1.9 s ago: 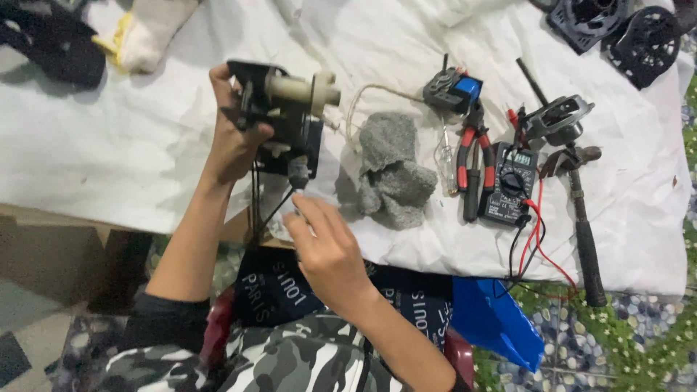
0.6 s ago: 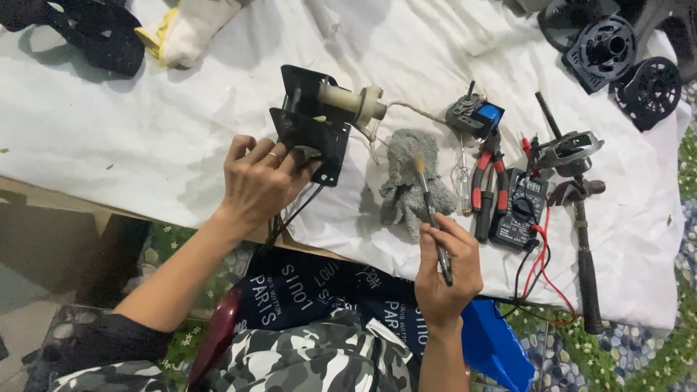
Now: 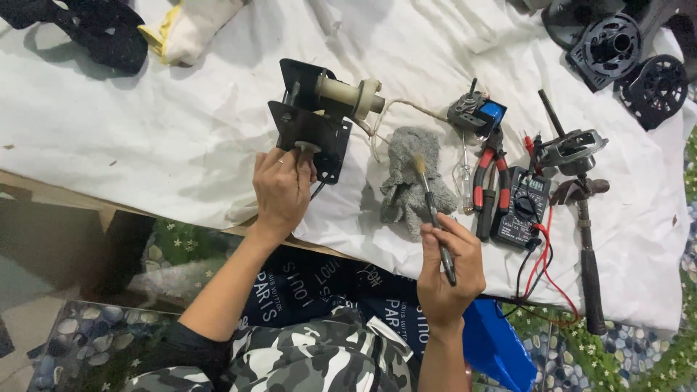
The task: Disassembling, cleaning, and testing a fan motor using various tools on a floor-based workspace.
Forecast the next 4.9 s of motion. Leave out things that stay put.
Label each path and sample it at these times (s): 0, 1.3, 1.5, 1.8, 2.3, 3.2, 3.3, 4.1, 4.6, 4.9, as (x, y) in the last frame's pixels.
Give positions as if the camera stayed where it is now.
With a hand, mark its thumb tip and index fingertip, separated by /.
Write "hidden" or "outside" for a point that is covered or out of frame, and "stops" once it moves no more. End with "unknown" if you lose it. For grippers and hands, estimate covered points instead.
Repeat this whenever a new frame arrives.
black fan mounting bracket with cream plastic pivot: (314, 120) (312, 112) (294, 107) (302, 109) (310, 109) (316, 120) (313, 113) (295, 120) stops
paintbrush with black and silver handle: (432, 216) (436, 215) (430, 223) (438, 223) (438, 224) (403, 156) (394, 147) stops
left hand: (306, 157)/(311, 162) (291, 152)/(309, 149) (276, 161)/(279, 153) (286, 155)/(287, 154) (300, 150)/(293, 150) (356, 151)/(267, 87) (354, 143)/(281, 81) (323, 164)/(274, 47) (319, 161)/(273, 47) (332, 154)/(272, 42)
right hand: (428, 233)/(436, 231) (429, 234)/(439, 234) (423, 239)/(433, 234) (429, 246)/(440, 244) (434, 243)/(442, 242) (383, 193)/(398, 164) (363, 199)/(385, 160) (373, 194)/(388, 162) stops

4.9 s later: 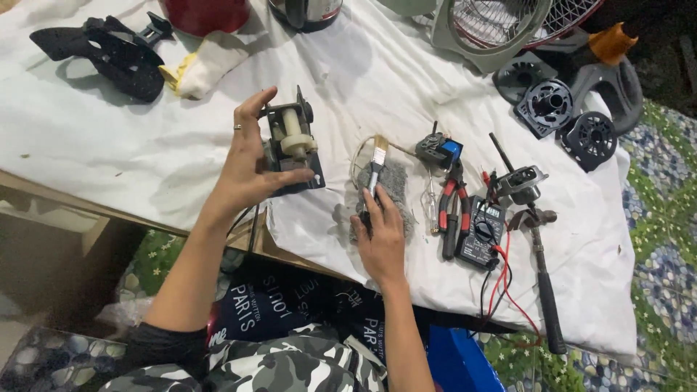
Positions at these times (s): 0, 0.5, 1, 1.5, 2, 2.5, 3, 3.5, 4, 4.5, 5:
black fan mounting bracket with cream plastic pivot: (291, 145) (292, 141) (280, 148) (283, 156) (271, 156) (269, 154) (273, 158) (270, 159) (283, 198) (288, 206) (288, 203)
paintbrush with black and silver handle: (374, 177) (374, 174) (374, 174) (352, 166) (319, 149) stops
left hand: (316, 175)/(273, 84) (331, 172)/(260, 85) (275, 159)/(259, 78) (250, 201)/(259, 93) (210, 174)/(247, 109) (205, 166)/(248, 112) (202, 158)/(250, 112) (210, 159)/(250, 114) (260, 263)/(284, 173) (266, 275)/(293, 189) (268, 264)/(290, 178)
right hand: (351, 216)/(363, 188) (350, 214)/(363, 188) (350, 215)/(363, 188) (341, 208)/(339, 185) (302, 154)/(303, 127) (293, 152)/(303, 128) (298, 155)/(313, 139) (300, 155)/(312, 127) (330, 209)/(323, 196) (336, 223)/(330, 205) (332, 220)/(331, 194)

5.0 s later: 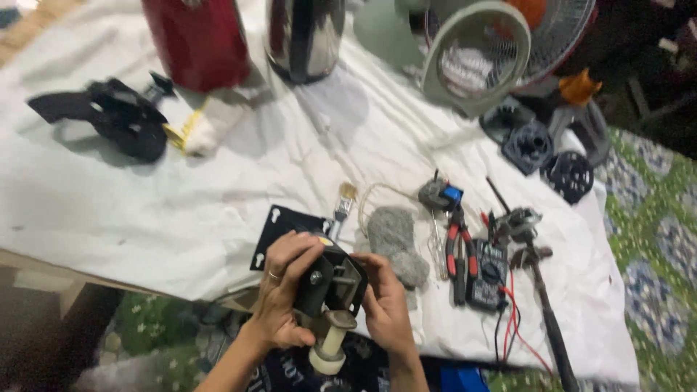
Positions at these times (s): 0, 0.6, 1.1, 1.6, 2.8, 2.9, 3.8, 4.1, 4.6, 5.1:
black fan mounting bracket with cream plastic pivot: (318, 270) (311, 261) (319, 266) (316, 265) (321, 283) (319, 282) (277, 201) (290, 226) (294, 230) (307, 231)
left hand: (312, 342)/(321, 247) (309, 315)/(324, 233) (300, 326)/(333, 245) (306, 292)/(313, 237) (321, 304)/(304, 254) (321, 299)/(304, 255) (286, 233)/(276, 188) (286, 254)/(290, 207) (297, 264)/(297, 200) (297, 265)/(295, 206)
right hand: (359, 282)/(353, 255) (344, 273)/(344, 250) (357, 281)/(352, 256) (347, 344)/(343, 276) (387, 332)/(386, 321) (390, 330)/(389, 323) (353, 244)/(358, 203) (319, 224)/(327, 197) (325, 215)/(325, 203) (330, 218)/(325, 215)

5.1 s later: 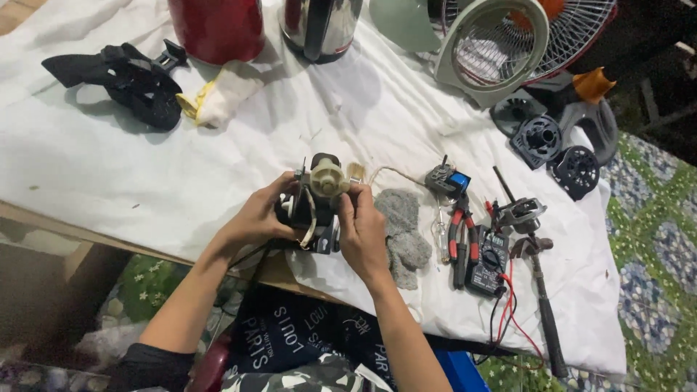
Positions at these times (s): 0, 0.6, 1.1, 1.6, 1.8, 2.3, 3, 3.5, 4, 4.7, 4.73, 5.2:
black fan mounting bracket with cream plastic pivot: (318, 207) (318, 207) (320, 210) (317, 211) (317, 215) (319, 210) (313, 218) (313, 221) (287, 197) (283, 174) (283, 174) (282, 197)
metal motor rotor with shaft and end frame: (519, 215) (519, 215) (519, 215) (519, 215) (519, 215) (519, 215) (519, 215) (519, 215) (519, 215) (519, 215) (519, 215) (542, 224)
left hand: (306, 241)/(306, 184) (307, 198)/(321, 141) (358, 180)/(342, 164) (344, 184)/(341, 171) (339, 185)/(341, 171) (273, 177)/(325, 144) (283, 177)/(329, 170) (277, 188)/(306, 150) (295, 220)/(266, 167) (299, 196)/(253, 159) (299, 197)/(254, 158) (308, 214)/(260, 147)
right hand: (343, 194)/(337, 192) (348, 195)/(340, 195) (340, 195)/(335, 193) (337, 192)/(334, 203) (336, 191)/(333, 202) (352, 204)/(364, 159) (343, 243)/(377, 199) (315, 216)/(338, 158) (366, 277)/(379, 247) (491, 236)/(529, 225) (488, 231)/(533, 219) (514, 224)/(561, 208)

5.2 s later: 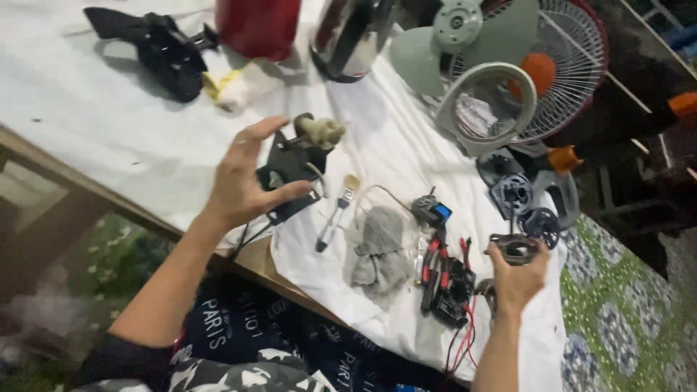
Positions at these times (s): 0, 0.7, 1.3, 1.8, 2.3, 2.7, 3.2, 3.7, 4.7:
black fan mounting bracket with cream plastic pivot: (294, 169) (258, 164) (255, 165) (267, 156) (258, 200) (284, 185) (290, 187) (295, 181) (285, 177)
metal motor rotor with shaft and end frame: (514, 248) (381, 181) (347, 183) (335, 155) (356, 176) (377, 188) (381, 187) (387, 184) (380, 179)
left hand: (315, 191)/(284, 118) (307, 156)/(290, 121) (304, 155)/(284, 121) (309, 162)/(288, 120) (336, 162)/(335, 118) (310, 148)/(324, 110) (304, 139)/(321, 110) (339, 206)/(351, 106) (312, 175)/(312, 115)
right hand: (486, 249)/(529, 241) (376, 202)/(384, 151) (356, 205)/(350, 154) (348, 186)/(327, 123) (360, 195)/(352, 155) (434, 208)/(447, 195) (432, 205)/(426, 193) (432, 215)/(481, 162) (372, 221)/(439, 159)

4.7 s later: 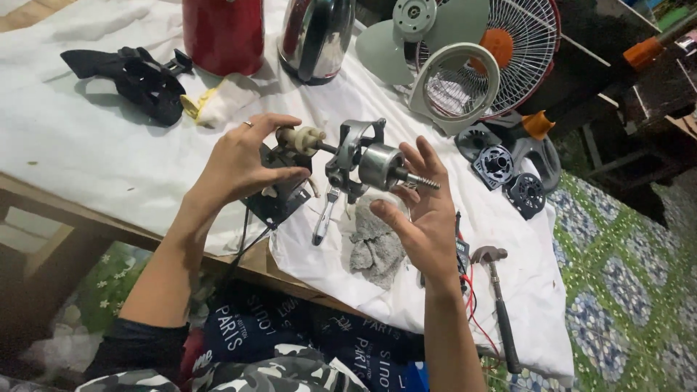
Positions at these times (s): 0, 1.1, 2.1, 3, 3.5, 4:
black fan mounting bracket with cream plastic pivot: (283, 180) (285, 184) (280, 176) (245, 154) stops
metal motor rotor with shaft and end frame: (368, 162) (371, 170) (460, 237) (422, 238) (420, 248) (410, 252)
black vented plastic motor cover: (493, 166) (493, 166) (493, 166) (493, 166) (493, 166) (505, 178)
left hand: (308, 174)/(300, 120) (327, 160)/(308, 135) (306, 130)/(290, 121) (309, 170)/(285, 150) (482, 194)/(498, 163) (512, 175)/(517, 164)
right hand: (368, 206)/(421, 140) (360, 219)/(416, 151) (455, 246)/(469, 242) (393, 245)/(431, 228) (399, 256)/(433, 244) (407, 256)/(403, 252)

